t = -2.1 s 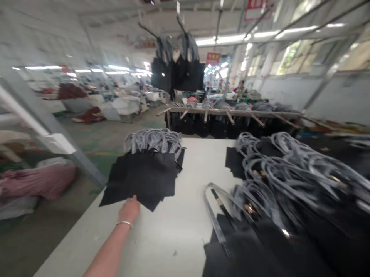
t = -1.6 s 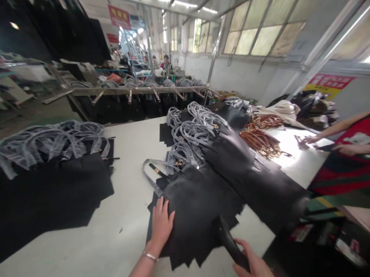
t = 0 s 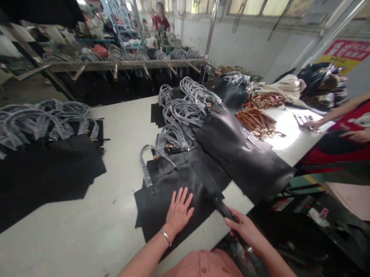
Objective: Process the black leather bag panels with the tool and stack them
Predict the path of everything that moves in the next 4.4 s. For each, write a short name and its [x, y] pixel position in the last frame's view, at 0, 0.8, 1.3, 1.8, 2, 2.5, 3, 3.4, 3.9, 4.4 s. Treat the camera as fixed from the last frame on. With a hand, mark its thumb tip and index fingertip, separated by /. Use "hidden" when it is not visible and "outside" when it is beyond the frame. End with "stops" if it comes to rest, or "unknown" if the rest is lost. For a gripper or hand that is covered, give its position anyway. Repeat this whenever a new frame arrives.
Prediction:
black handheld nozzle tool with hose: [224, 212] [199, 192] [207, 183] [209, 182] [205, 175] [189, 199] [182, 195] [173, 206] [173, 206] [168, 195]
black leather bag panel with wrapped handle: [178, 204] [183, 222] [187, 220] [188, 220] [188, 219] [189, 220] [189, 220] [191, 220] [185, 221] [185, 219]
left hand: [192, 208]/[194, 194] [206, 231]/[205, 210] [205, 231]/[204, 210] [206, 230]/[204, 209] [206, 230]/[204, 210] [205, 229]/[203, 211] [203, 230]/[201, 211] [200, 225]/[201, 219] [155, 192]/[156, 196] [156, 189]/[157, 193]
right hand: [225, 218]/[224, 207] [197, 195]/[197, 188] [205, 185]/[205, 181] [206, 183]/[206, 181] [203, 179]/[205, 175] [188, 203]/[187, 194] [184, 201]/[185, 192] [177, 214]/[175, 203] [175, 214]/[175, 202] [169, 204]/[173, 193]

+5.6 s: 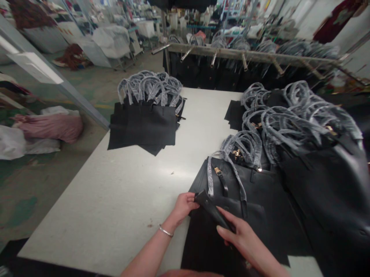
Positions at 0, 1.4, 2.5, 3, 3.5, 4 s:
black handheld nozzle tool with hose: [215, 212] [238, 230] [251, 226] [242, 231] [251, 228] [245, 242]
black leather bag panel with wrapped handle: [224, 240] [224, 248] [226, 232] [227, 245] [226, 248] [227, 250]
left hand: [202, 206]/[202, 200] [211, 216]/[215, 206] [216, 182]/[223, 182] [223, 209]/[220, 205] [222, 210]/[221, 210] [225, 226]/[222, 215]
right hand: [219, 227]/[216, 208] [242, 244]/[239, 225] [255, 239]/[252, 221] [251, 250]/[244, 227] [258, 246]/[252, 225] [256, 265]/[248, 237]

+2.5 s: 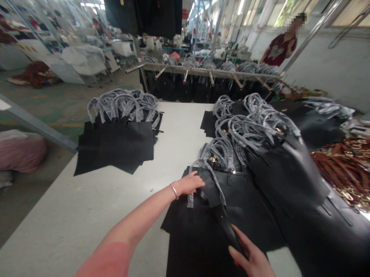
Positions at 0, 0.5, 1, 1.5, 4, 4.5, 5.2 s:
black handheld nozzle tool with hose: [228, 232] [219, 239] [225, 234] [222, 251] [204, 230] [198, 219] [187, 209]
black leather bag panel with wrapped handle: [207, 245] [207, 265] [206, 271] [207, 272] [161, 233] [159, 230] [157, 232]
left hand: [195, 192]/[201, 191] [201, 220]/[199, 216] [200, 221]/[200, 222] [204, 238]/[202, 226] [178, 237]/[178, 222] stops
right hand: [231, 245]/[230, 226] [226, 258]/[223, 234] [230, 252]/[228, 230] [230, 273]/[226, 245] [200, 242]/[207, 228] [192, 226]/[198, 223] unknown

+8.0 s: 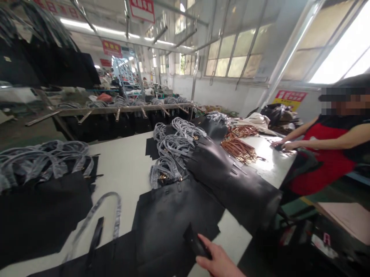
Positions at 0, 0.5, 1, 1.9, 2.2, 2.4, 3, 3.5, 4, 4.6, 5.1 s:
black handheld nozzle tool with hose: [197, 245] [215, 250] [234, 255] [197, 208] [198, 211] [198, 203] [209, 201] [197, 214] [185, 214] [168, 220] [170, 229]
black leather bag panel with wrapped handle: [176, 223] [176, 223] [180, 232] [188, 248] [189, 244] [189, 241] [188, 240] [188, 243] [189, 239] [187, 241] [188, 243]

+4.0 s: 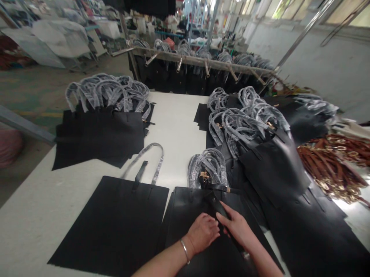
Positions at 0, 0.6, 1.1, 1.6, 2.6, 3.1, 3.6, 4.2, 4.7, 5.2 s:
black handheld nozzle tool with hose: [219, 209] [200, 202] [200, 214] [205, 199] [215, 219] [214, 224] [213, 224] [213, 225] [209, 222] [206, 212]
black leather bag panel with wrapped handle: [213, 231] [209, 229] [210, 232] [208, 231] [209, 234] [208, 236] [208, 236] [209, 235] [207, 236] [209, 233]
left hand: [220, 236]/[217, 233] [214, 237]/[218, 231] [214, 239]/[217, 234] [213, 239]/[216, 236] [191, 200]/[193, 200] [185, 196]/[186, 199] [193, 198]/[191, 201] [189, 199]/[191, 202] [192, 190]/[189, 189] [193, 191]/[191, 193]
right hand: [219, 214]/[218, 203] [201, 211]/[202, 198] [199, 217]/[198, 204] [204, 208]/[207, 196] [213, 229]/[217, 215] [213, 233]/[216, 219] [213, 234]/[216, 219] [213, 236]/[216, 221] [210, 233]/[210, 217] [206, 215]/[204, 204]

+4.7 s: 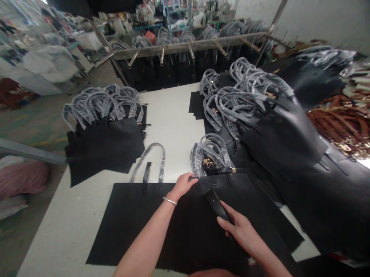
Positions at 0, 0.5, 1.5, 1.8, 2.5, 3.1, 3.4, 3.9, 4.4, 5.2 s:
black handheld nozzle tool with hose: [218, 207] [213, 198] [196, 200] [197, 200] [194, 188] [224, 194] [239, 206] [240, 189] [242, 196] [229, 206]
black leather bag panel with wrapped handle: [220, 220] [220, 217] [217, 220] [218, 220] [217, 219] [218, 213] [219, 213] [220, 212] [222, 217] [220, 220]
left hand: [197, 180]/[195, 179] [198, 181]/[197, 183] [190, 194]/[189, 188] [193, 197]/[192, 188] [190, 196]/[190, 189] [199, 178]/[203, 173] [225, 172]/[228, 166] [221, 177]/[229, 169] [221, 182]/[231, 173] [205, 194]/[205, 192]
right hand: [220, 217]/[219, 202] [212, 201]/[211, 191] [199, 209]/[198, 195] [197, 205]/[197, 191] [197, 197]/[197, 183] [225, 201]/[226, 189] [241, 215]/[241, 202] [241, 195]/[241, 186] [244, 201]/[242, 190] [231, 215]/[231, 201]

